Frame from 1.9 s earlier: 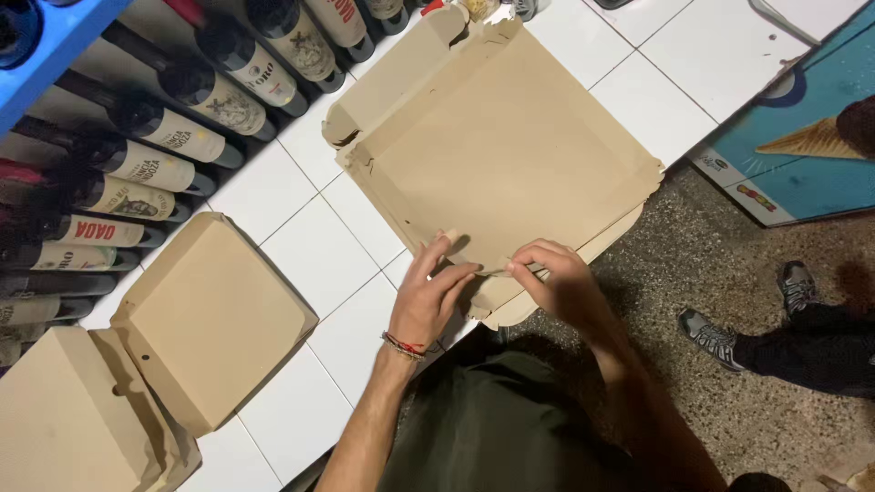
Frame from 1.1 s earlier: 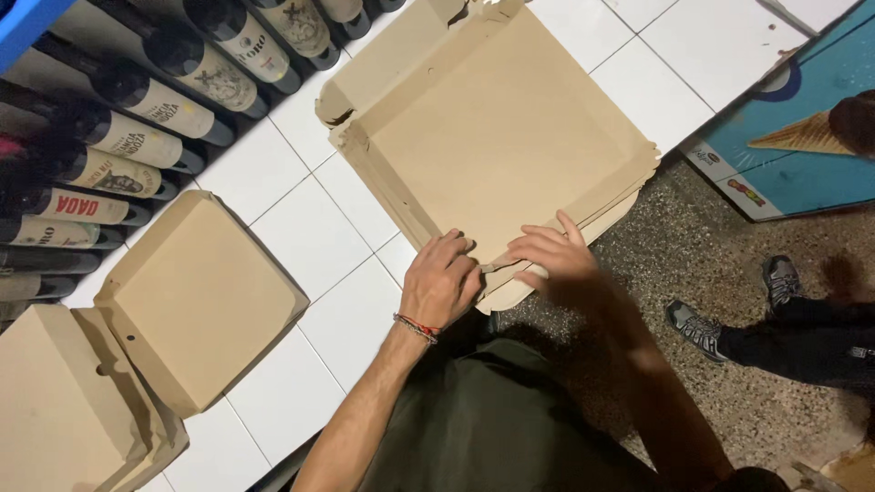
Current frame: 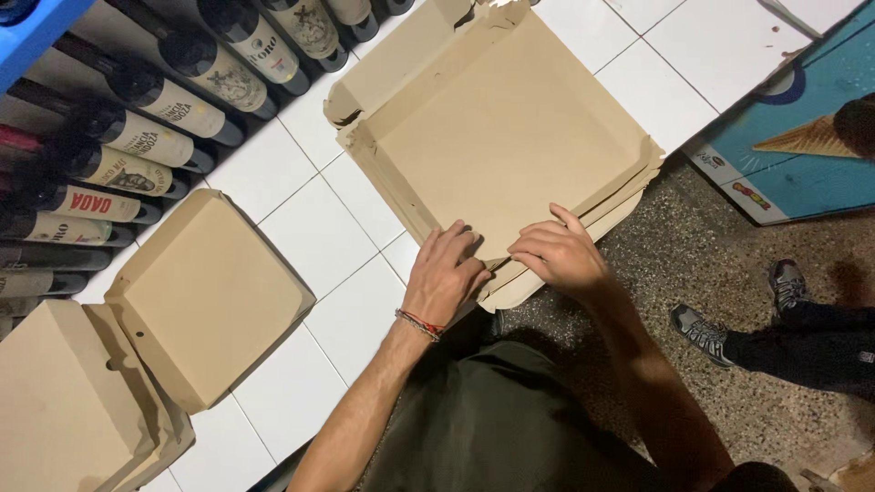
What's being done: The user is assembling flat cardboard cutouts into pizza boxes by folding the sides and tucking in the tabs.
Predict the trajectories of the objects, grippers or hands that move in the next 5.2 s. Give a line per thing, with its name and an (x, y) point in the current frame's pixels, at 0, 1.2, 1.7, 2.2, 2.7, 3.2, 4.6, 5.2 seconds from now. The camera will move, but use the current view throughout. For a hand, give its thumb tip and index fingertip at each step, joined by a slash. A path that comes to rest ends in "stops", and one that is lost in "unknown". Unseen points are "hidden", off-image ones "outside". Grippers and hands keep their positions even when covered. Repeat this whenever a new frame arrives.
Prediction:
brown cardboard pizza box lid: (499, 139) (456, 190) (434, 200) (406, 211) (413, 200) (413, 177) (394, 211) (394, 212)
left hand: (492, 273)/(476, 269) (391, 292)/(383, 291) (400, 326)/(397, 308) (461, 331)/(455, 320) (468, 324)/(454, 318) (462, 309)/(459, 307) (447, 334)/(440, 335) (394, 354)/(392, 340)
right hand: (512, 257)/(513, 253) (586, 240)/(559, 234) (530, 307)/(513, 291) (483, 323)/(472, 298) (483, 307)/(477, 302) (483, 271)/(485, 269) (463, 315)/(453, 317) (519, 217)/(519, 214)

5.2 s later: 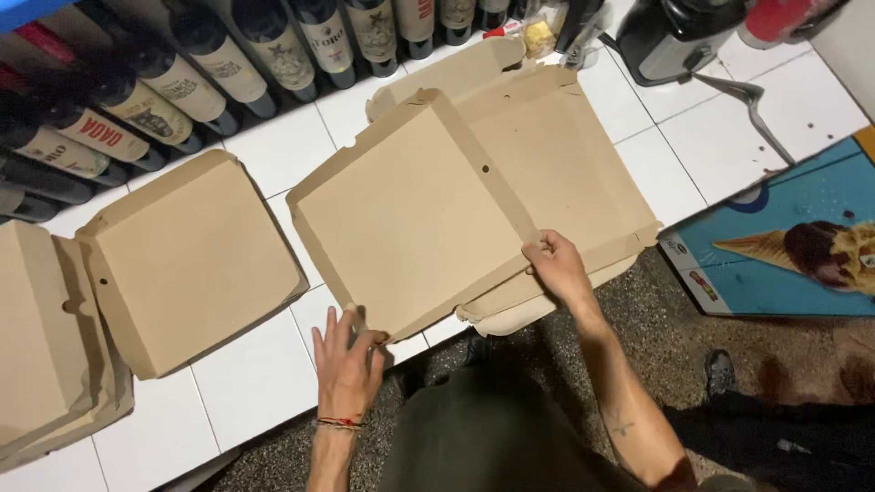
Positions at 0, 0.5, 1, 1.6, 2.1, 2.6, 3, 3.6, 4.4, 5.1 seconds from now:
brown cardboard pizza box lid: (413, 215) (371, 232) (358, 236) (365, 228) (358, 232) (348, 234) (349, 238) (363, 237) (382, 259) (508, 206)
left hand: (378, 352)/(381, 338) (455, 284)/(451, 274) (451, 274)/(454, 271) (457, 280)/(461, 272) (451, 280)/(451, 277) (446, 283)/(445, 283) (445, 285)/(444, 287) (460, 293)/(461, 289) (412, 376)/(419, 363) (391, 344)/(401, 326)
right hand: (527, 247)/(526, 245) (458, 295)/(475, 265) (448, 312)/(463, 276) (464, 295)/(473, 279) (462, 300)/(464, 281) (469, 301)/(472, 285) (464, 301)/(473, 289) (472, 294)/(483, 280) (476, 311)/(477, 291) (601, 277)/(594, 272)

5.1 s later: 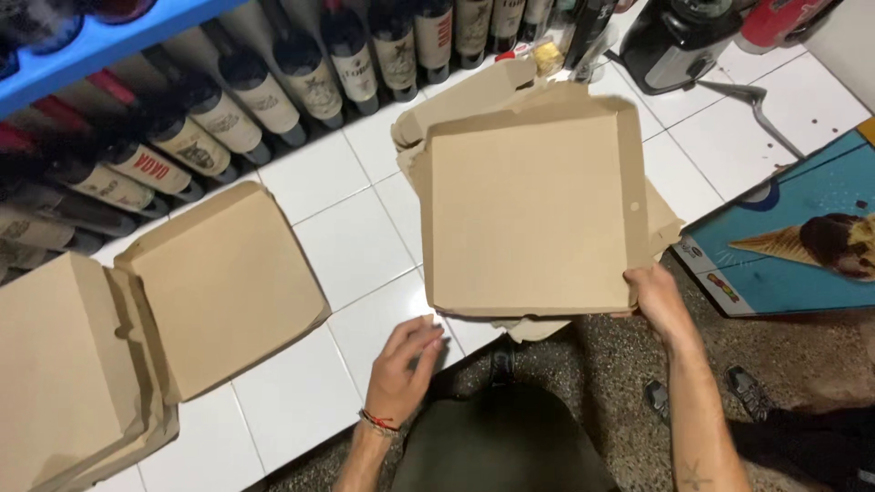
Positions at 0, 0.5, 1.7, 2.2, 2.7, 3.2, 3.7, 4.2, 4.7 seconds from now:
brown cardboard pizza box lid: (533, 212) (543, 210) (524, 227) (533, 226) (532, 230) (535, 224) (520, 217) (476, 194) (339, 235)
brown cardboard pizza box base: (223, 290) (223, 290) (223, 290) (223, 290) (223, 290) (229, 286) (231, 301) (198, 355) (198, 355)
left hand: (435, 347)/(442, 329) (538, 266)/(547, 262) (591, 154)/(594, 153) (592, 150)/(600, 137) (404, 294)/(398, 286) (300, 341)/(305, 335) (316, 354)/(330, 343) (447, 343)/(424, 290) (365, 294)/(333, 302)
right hand: (631, 273)/(622, 270) (633, 197)/(643, 185) (616, 151)/(608, 145) (623, 148)/(629, 148) (611, 235)/(629, 248) (613, 252)/(615, 242) (599, 268)/(603, 238) (540, 215)/(550, 162) (437, 245)/(451, 233)

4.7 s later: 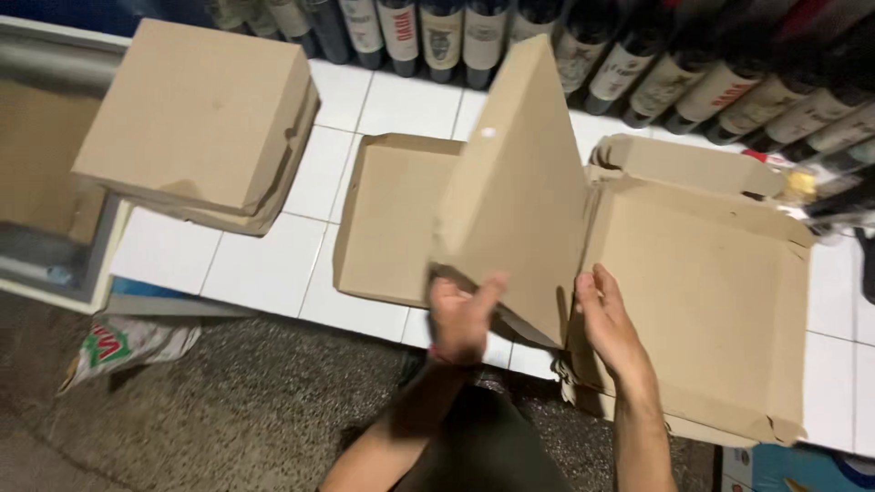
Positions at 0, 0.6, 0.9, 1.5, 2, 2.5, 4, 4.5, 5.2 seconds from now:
brown cardboard pizza box lid: (517, 198) (464, 208) (425, 211) (427, 220) (420, 225) (407, 231) (403, 255) (407, 243) (399, 238)
brown cardboard pizza box base: (396, 219) (396, 219) (396, 219) (325, 204) (323, 205) (300, 216) (292, 257) (321, 227) (291, 197)
left hand: (511, 265)/(476, 249) (338, 267)/(352, 251) (335, 249)/(333, 251) (336, 256)/(333, 254) (332, 264)/(323, 263) (309, 285)/(309, 272) (320, 240)/(319, 232) (317, 236)/(318, 229) (305, 274)/(304, 270)
right hand: (586, 272)/(592, 269) (549, 252)/(554, 243) (499, 235)/(518, 226) (510, 244)/(520, 260) (498, 266)/(511, 288) (481, 314)/(499, 302) (487, 206)/(511, 215) (498, 169)/(519, 177) (467, 241)/(498, 251)

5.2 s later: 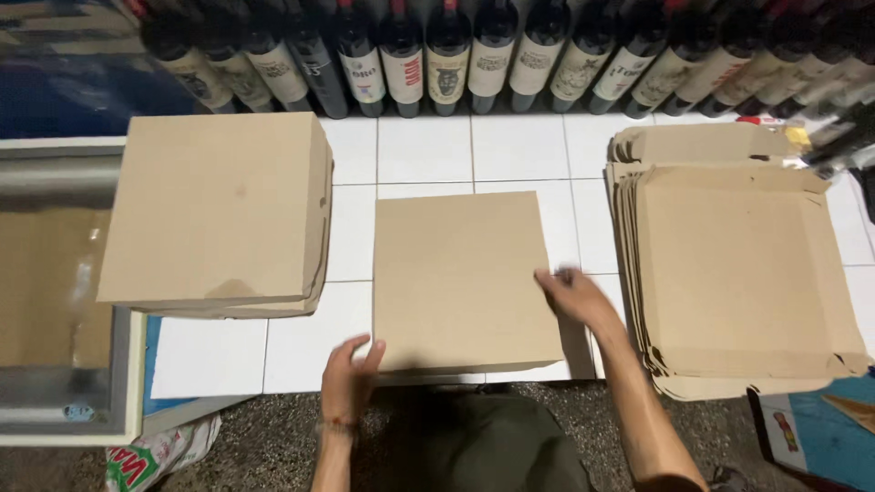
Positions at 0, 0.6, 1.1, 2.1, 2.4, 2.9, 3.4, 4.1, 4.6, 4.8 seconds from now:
brown cardboard pizza box lid: (463, 280) (457, 278) (459, 279) (501, 260) (505, 259) (503, 259) (494, 256) (493, 251) (497, 246) (499, 246)
brown cardboard pizza box base: (463, 287) (456, 286) (457, 287) (499, 267) (503, 265) (500, 267) (491, 264) (490, 259) (495, 252) (497, 252)
left hand: (382, 342)/(370, 335) (371, 355)/(371, 355) (368, 344)/(371, 346) (413, 329)/(409, 333) (417, 327)/(414, 332) (403, 331)/(394, 328) (405, 299)/(408, 313) (415, 307)/(409, 321) (414, 300)/(404, 308) (416, 296)/(406, 303)
right hand: (537, 267)/(558, 268) (543, 360)/(542, 360) (547, 359)/(544, 367) (580, 344)/(581, 347) (583, 342)/(580, 348) (592, 329)/(596, 347) (584, 319)/(588, 332) (583, 316)/(588, 329) (581, 315)/(584, 331) (575, 316)/(579, 327)

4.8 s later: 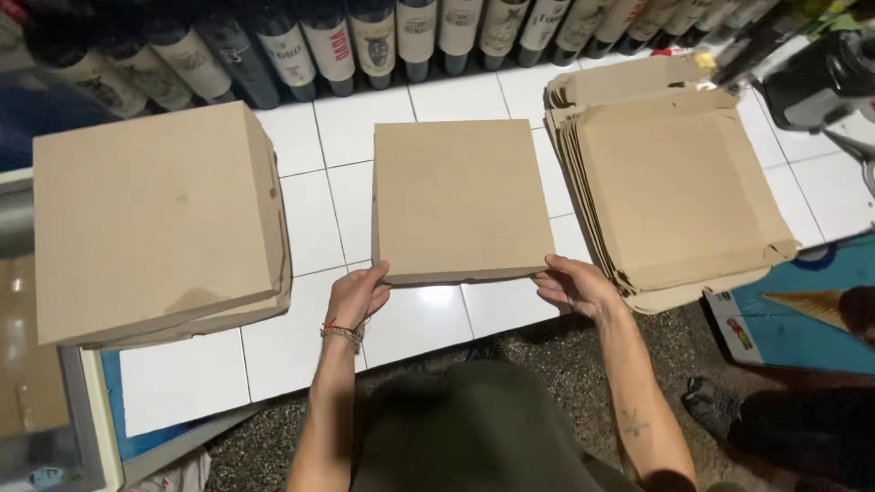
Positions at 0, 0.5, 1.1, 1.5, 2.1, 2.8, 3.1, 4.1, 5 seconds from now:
brown cardboard pizza box lid: (461, 200) (460, 203) (463, 197) (483, 203) (470, 223) (329, 209) (149, 209) (108, 231) hidden
brown cardboard pizza box base: (459, 206) (459, 210) (462, 204) (485, 211) (471, 229) (331, 215) (155, 217) (113, 243) hidden
left hand: (390, 263)/(381, 274) (391, 273)/(377, 272) (400, 246)/(383, 252) (416, 238)/(409, 262) (382, 250)/(391, 278) (249, 314)/(210, 273) (52, 289)/(39, 274) (149, 353)/(113, 334) (645, 287)/(636, 281)
right hand: (544, 251)/(548, 264) (543, 265)/(543, 271) (549, 244)/(553, 233) (555, 209)/(559, 229) (550, 215)/(538, 224) (451, 219)/(440, 233) (272, 218)/(291, 211) (379, 298)/(344, 310) (744, 264)/(769, 268)

